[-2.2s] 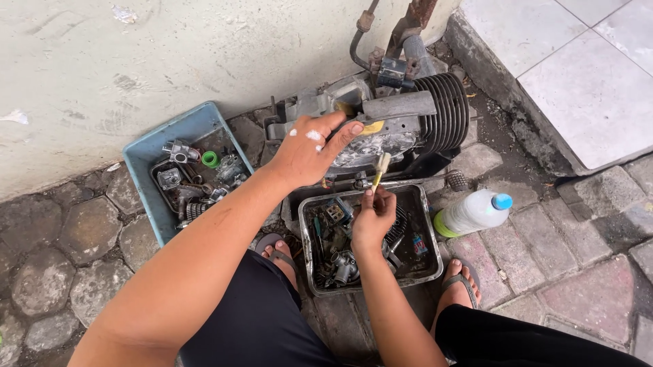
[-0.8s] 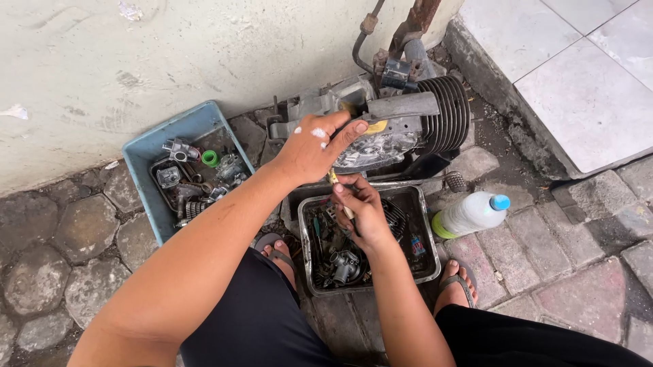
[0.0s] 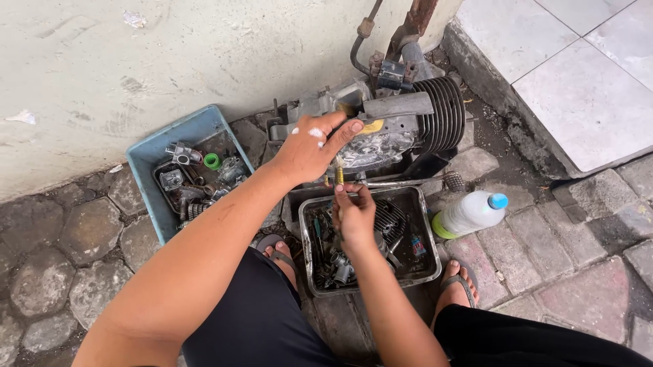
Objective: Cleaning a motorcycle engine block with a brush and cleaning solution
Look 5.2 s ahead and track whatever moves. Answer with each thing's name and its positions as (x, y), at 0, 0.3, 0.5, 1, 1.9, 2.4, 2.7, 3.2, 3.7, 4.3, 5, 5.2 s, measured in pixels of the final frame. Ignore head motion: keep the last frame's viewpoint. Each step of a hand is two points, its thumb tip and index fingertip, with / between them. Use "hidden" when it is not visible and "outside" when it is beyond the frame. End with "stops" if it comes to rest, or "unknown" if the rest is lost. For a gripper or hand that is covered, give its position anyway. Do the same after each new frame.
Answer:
small paintbrush with gold ferrule: (340, 185) (329, 185) (338, 179) (341, 182) (394, 173) (383, 175) (370, 167) (389, 163) (366, 168) (355, 164) (357, 177) (407, 165)
right hand: (341, 187)/(341, 189) (329, 187)/(329, 190) (337, 181)/(339, 181) (346, 187)/(348, 188) (391, 178)/(398, 175) (385, 185)/(388, 176) (377, 169)/(373, 166) (395, 167)/(394, 161) (368, 175)/(367, 168) (355, 168)/(352, 171) (362, 184)/(362, 181) (407, 170)/(411, 166)

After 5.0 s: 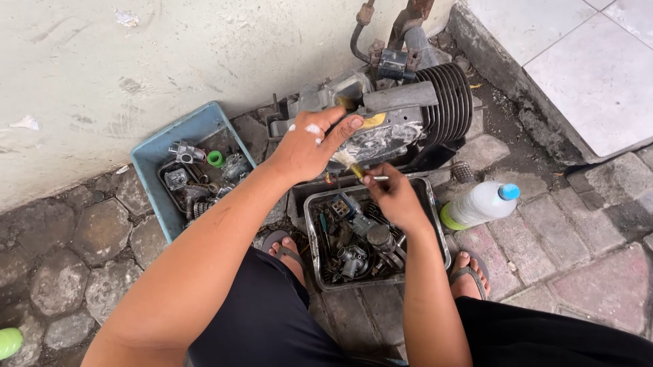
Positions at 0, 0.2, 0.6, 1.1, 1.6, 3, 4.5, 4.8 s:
small paintbrush with gold ferrule: (360, 174) (411, 161) (348, 178) (386, 168) (361, 182) (387, 176) (367, 183) (348, 179)
right hand: (365, 182)/(366, 179) (411, 166)/(416, 161) (350, 183)/(348, 185) (385, 172)/(385, 175) (360, 191)/(361, 186) (391, 181)/(384, 184) (375, 190)/(367, 188) (350, 185)/(345, 178)

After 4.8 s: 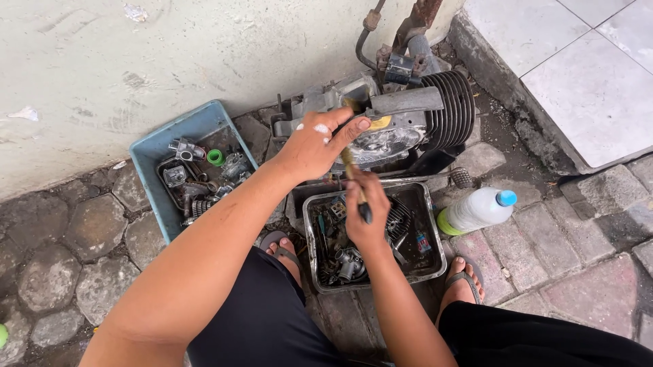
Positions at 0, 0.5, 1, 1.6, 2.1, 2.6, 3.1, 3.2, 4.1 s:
small paintbrush with gold ferrule: (353, 176) (387, 177) (369, 185) (375, 178) (348, 178) (397, 177) (386, 178) (351, 190) (389, 180)
right hand: (355, 182)/(350, 176) (393, 184)/(384, 179) (373, 194)/(368, 188) (373, 189)/(369, 179) (345, 181)/(341, 174) (397, 183)/(396, 170) (386, 190)/(382, 184) (355, 201)/(350, 201) (396, 192)/(392, 185)

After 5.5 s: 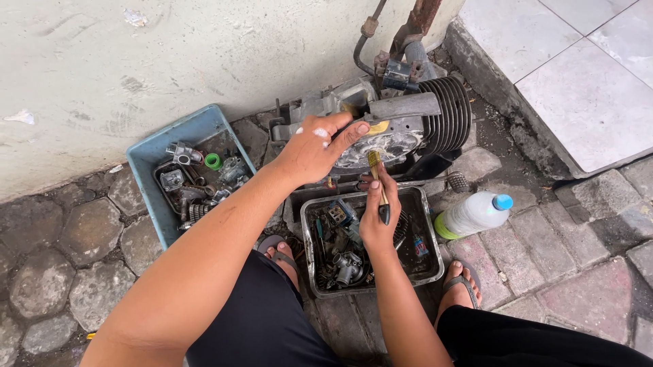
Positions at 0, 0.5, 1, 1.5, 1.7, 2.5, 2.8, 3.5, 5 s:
small paintbrush with gold ferrule: (377, 176) (402, 183) (390, 186) (388, 184) (410, 176) (413, 178) (408, 171) (386, 177) (350, 194)
right hand: (379, 184)/(379, 167) (414, 193)/(407, 188) (395, 191)/(388, 187) (388, 195)/(384, 193) (414, 184)/(410, 177) (427, 192)/(422, 182) (411, 182)/(405, 177) (387, 194)/(382, 186) (360, 205)/(353, 200)

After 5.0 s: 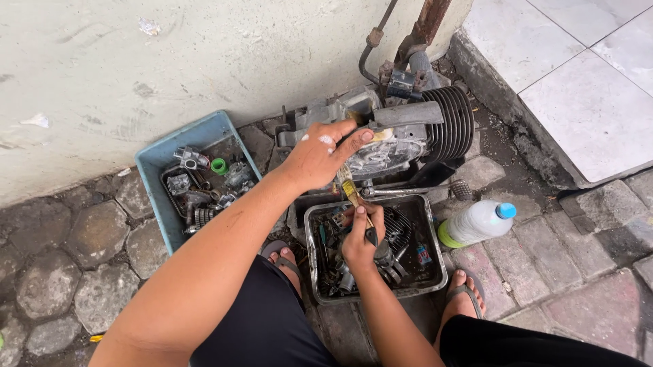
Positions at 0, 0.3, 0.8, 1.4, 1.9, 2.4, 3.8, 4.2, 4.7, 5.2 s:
small paintbrush with gold ferrule: (354, 200) (349, 191) (408, 187) (382, 188) (398, 188) (404, 188) (381, 193) (367, 191) (371, 191) (376, 189)
left hand: (367, 130)/(357, 148) (367, 131)/(350, 153) stops
right hand: (364, 211)/(357, 206) (348, 197)/(346, 189) (414, 193)/(409, 192) (384, 189)/(375, 193) (396, 194)/(394, 194) (408, 195)/(403, 190) (386, 200)/(379, 197) (371, 205)/(366, 197) (378, 195)/(371, 191) (383, 194)/(373, 186)

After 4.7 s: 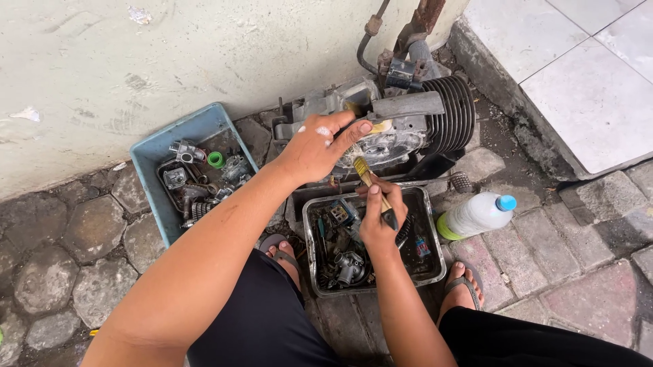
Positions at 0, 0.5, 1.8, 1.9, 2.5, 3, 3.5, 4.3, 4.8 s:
small paintbrush with gold ferrule: (369, 183) (374, 182) (365, 186) (375, 184) (393, 180) (397, 179) (374, 180) (387, 176) (391, 183)
left hand: (366, 121)/(342, 145) (367, 119)/(344, 145) (362, 122)/(356, 133) (364, 122)/(350, 144) (364, 120)/(349, 144) (365, 120)/(349, 143) (363, 123)/(349, 144) (362, 123)/(343, 149) (365, 118)/(343, 146)
right hand: (377, 188)/(369, 183) (382, 187)/(372, 179) (373, 187)/(360, 184) (383, 186)/(372, 185) (399, 187)/(392, 179) (397, 187)/(392, 180) (371, 189)/(366, 179) (394, 183)/(384, 174) (395, 195)/(390, 184)

